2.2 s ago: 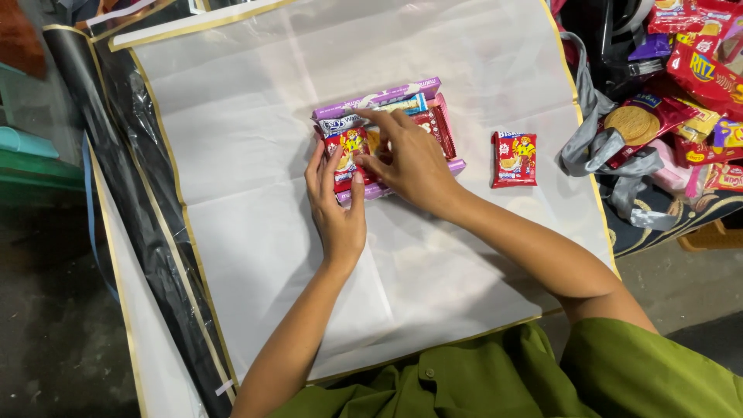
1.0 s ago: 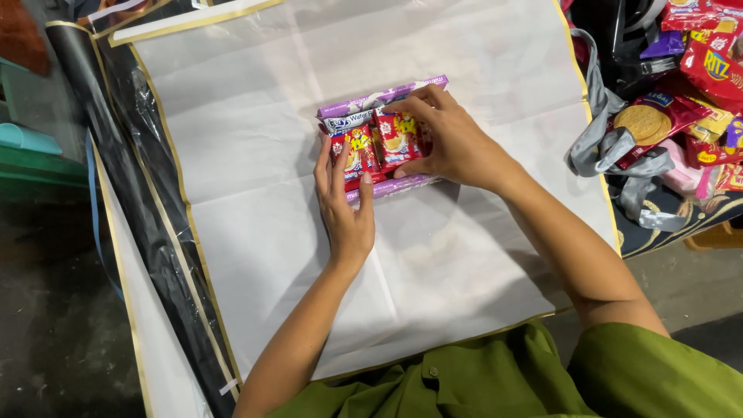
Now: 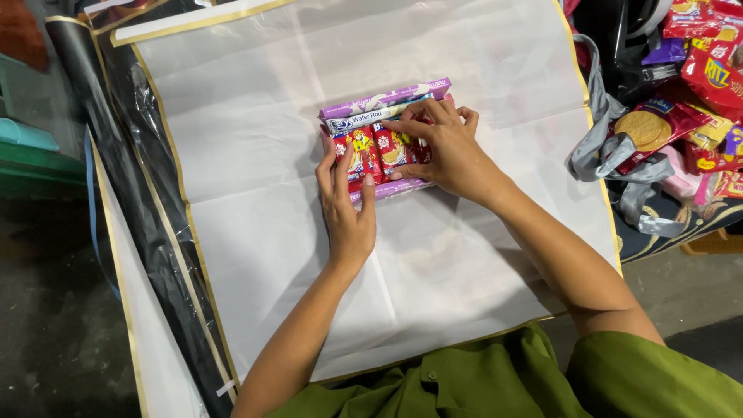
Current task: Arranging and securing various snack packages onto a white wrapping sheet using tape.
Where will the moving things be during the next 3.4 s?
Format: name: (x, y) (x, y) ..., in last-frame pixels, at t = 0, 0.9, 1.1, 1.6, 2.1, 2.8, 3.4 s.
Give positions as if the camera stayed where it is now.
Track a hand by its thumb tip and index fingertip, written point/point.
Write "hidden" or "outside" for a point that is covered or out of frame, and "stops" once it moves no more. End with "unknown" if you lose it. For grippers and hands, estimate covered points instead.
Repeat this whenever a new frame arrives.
left hand: (367, 176)/(352, 144) (362, 177)/(351, 145) (388, 196)/(374, 160) (557, 226)/(562, 175) (614, 165)/(625, 128) (647, 173)/(654, 122) (618, 172)/(641, 135)
right hand: (391, 182)/(390, 127) (439, 148)/(437, 128) (470, 143)/(467, 122) (600, 170)/(608, 154) (606, 187)/(620, 168) (597, 183)/(617, 161) (618, 190)/(640, 151)

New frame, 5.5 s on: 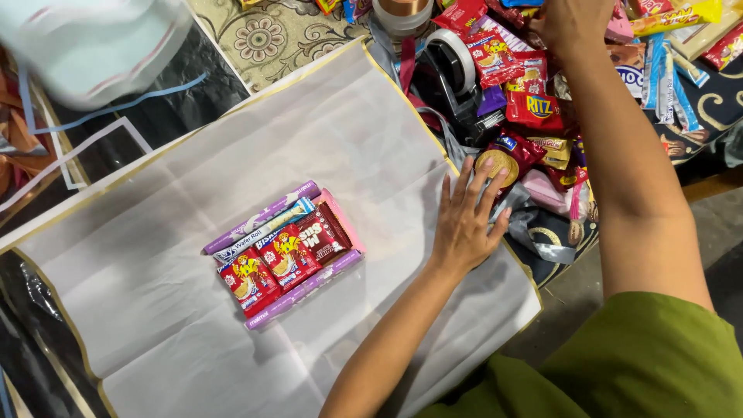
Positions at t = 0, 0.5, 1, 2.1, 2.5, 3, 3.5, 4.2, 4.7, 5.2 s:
orange and yellow Snaps packet: hidden (566, 12) (486, 126) (304, 196) (289, 223) (287, 236) (284, 238) (284, 234) (299, 226) (307, 210)
left hand: (509, 209)/(508, 171) (507, 206)/(504, 172) (470, 201)/(427, 165) (200, 271)/(198, 241) (199, 304)/(214, 261) (233, 294)/(259, 266) (240, 293)/(259, 266) (249, 294)/(268, 260) (206, 275)/(220, 255) (240, 267)/(231, 255)

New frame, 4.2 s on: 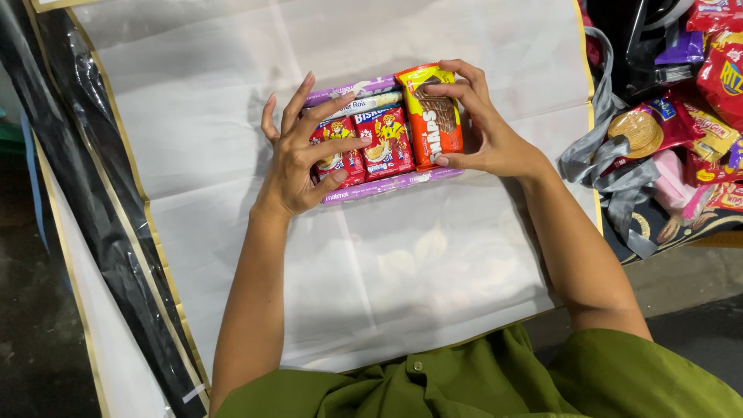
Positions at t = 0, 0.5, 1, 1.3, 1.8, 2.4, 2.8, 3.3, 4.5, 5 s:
small red Biskuat biscuit packet: (338, 153) (335, 153) (334, 155) (319, 146) (298, 148) (321, 151) (335, 154) (339, 154) stops
small red Biskuat biscuit packet: (384, 142) (384, 142) (384, 142) (384, 142) (384, 142) (384, 142) (384, 145) (389, 144) (406, 142) (435, 123)
orange and yellow Snaps packet: (432, 116) (432, 115) (447, 100) (461, 94) (469, 85) (476, 81) stops
left hand: (349, 172)/(370, 143) (310, 132)/(317, 118) (336, 140)/(330, 123) (306, 128)/(305, 121) (277, 120)/(282, 118) (313, 124)/(313, 120) (335, 134)/(333, 120) (347, 140)/(345, 131) stops
right hand: (435, 158)/(426, 93) (452, 121)/(459, 75) (470, 102)/(476, 64) (482, 90)/(489, 55) (492, 75)/(505, 46) (436, 122)/(437, 98) (407, 153)/(394, 125) (406, 148)/(399, 121) (427, 137)/(433, 106) (452, 110)/(455, 84)

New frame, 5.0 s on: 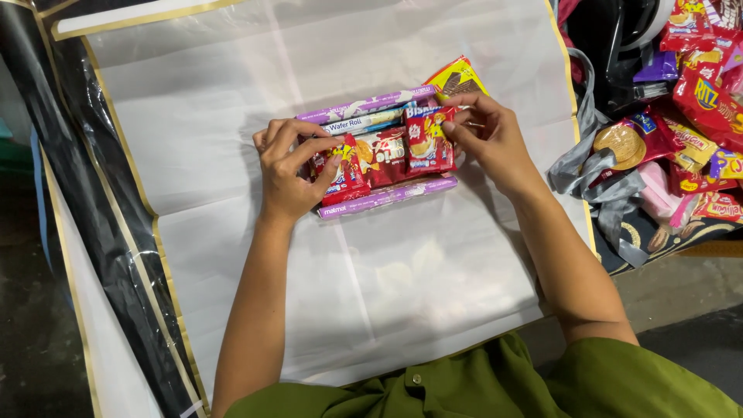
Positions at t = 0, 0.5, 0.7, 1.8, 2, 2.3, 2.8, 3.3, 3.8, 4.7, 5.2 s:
orange and yellow Snaps packet: (467, 96) (467, 96) (467, 96) (467, 96) (467, 96) (467, 96) (467, 96) (474, 87) outside (711, 34) (711, 34)
pink Ronde snack packet: hidden hidden hidden hidden hidden hidden hidden hidden hidden outside (420, 154)
left hand: (342, 153)/(341, 146) (338, 149)/(339, 146) (336, 147)/(338, 146) (322, 145)/(333, 135) (355, 141)/(369, 134) (584, 199)/(600, 165) (561, 202)/(565, 158) (571, 203)/(573, 159) (586, 191)/(599, 154) (609, 189)/(600, 153) (395, 202)/(367, 188)
right hand: (445, 127)/(447, 103) (432, 137)/(432, 116) (431, 137)/(432, 110) (437, 148)/(437, 110) (488, 143)/(485, 110) (604, 171)/(627, 150) (564, 162)/(575, 137) (494, 125)/(500, 97) outside (730, 82)/outside (436, 189)/(434, 93)

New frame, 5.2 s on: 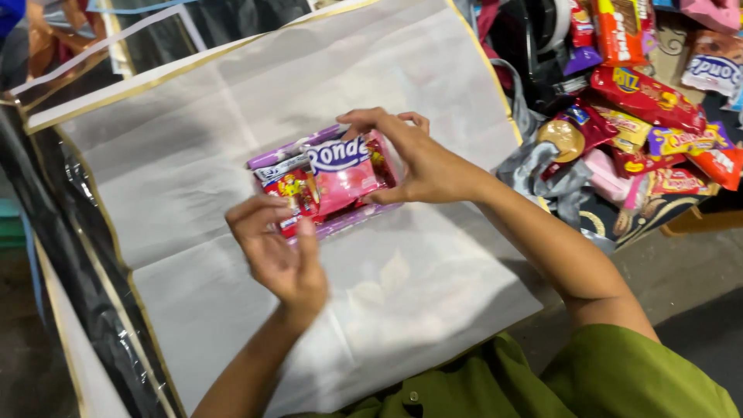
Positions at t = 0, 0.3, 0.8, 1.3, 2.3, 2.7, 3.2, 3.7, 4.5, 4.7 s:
small red Biskuat biscuit packet: (378, 160) (378, 160) (378, 160) (364, 176) (361, 169) (367, 163) (364, 164) (353, 161) stops
pink Ronde snack packet: (344, 174) (325, 184) (321, 181) (321, 187) (323, 184) (326, 181) (328, 179) (322, 180) (326, 183) (330, 171)
left hand: (313, 221)/(288, 212) (249, 224)/(271, 198) (273, 216)/(293, 200) (271, 206)/(289, 200) (288, 229)/(310, 197) (298, 231)/(311, 196) (297, 232)/(309, 196) (277, 208)/(265, 183) (283, 204)/(276, 186) (284, 205)/(276, 187)
right hand: (367, 203)/(343, 119) (349, 212)/(323, 139) (342, 211)/(326, 156) (340, 210)/(326, 166) (345, 206)/(320, 170) (386, 189)/(362, 135) (369, 196)/(351, 147) (353, 201)/(331, 140) (343, 213)/(329, 149) (349, 206)/(338, 138)

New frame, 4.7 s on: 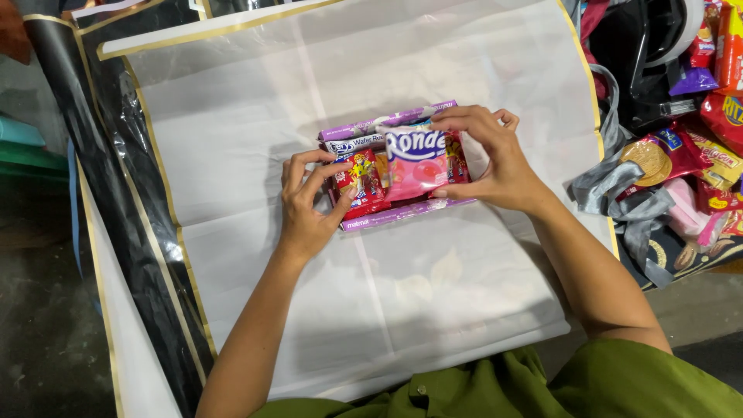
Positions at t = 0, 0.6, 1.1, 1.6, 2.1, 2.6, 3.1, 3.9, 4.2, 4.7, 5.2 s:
small red Biskuat biscuit packet: (359, 183) (356, 184) (355, 183) (342, 187) hidden hidden hidden hidden hidden hidden hidden
small red Biskuat biscuit packet: (455, 160) (448, 169) (452, 161) (372, 172) (356, 183) (358, 181) (358, 181) stops
pink Ronde snack packet: (417, 163) (406, 174) (407, 173) (407, 173) (407, 174) (412, 172) (412, 174) (418, 170) stops
left hand: (355, 188)/(350, 168) (352, 188)/(349, 167) (351, 204)/(360, 173) (338, 193)/(335, 155) (368, 210)/(361, 161) (367, 207)/(369, 172) (369, 208)/(368, 172) (482, 234)/(492, 211) (609, 246)/(636, 221) (657, 198)/(681, 164) (672, 201)/(685, 156)
right hand: (431, 202)/(433, 129) (422, 214)/(416, 140) (455, 170)/(463, 128) (383, 178)/(386, 138) (417, 213)/(403, 147) (419, 207)/(408, 144) (414, 211)/(405, 148) (581, 184)/(588, 167) (663, 213)/(661, 206) (719, 217)/(722, 210) (727, 172)/outside

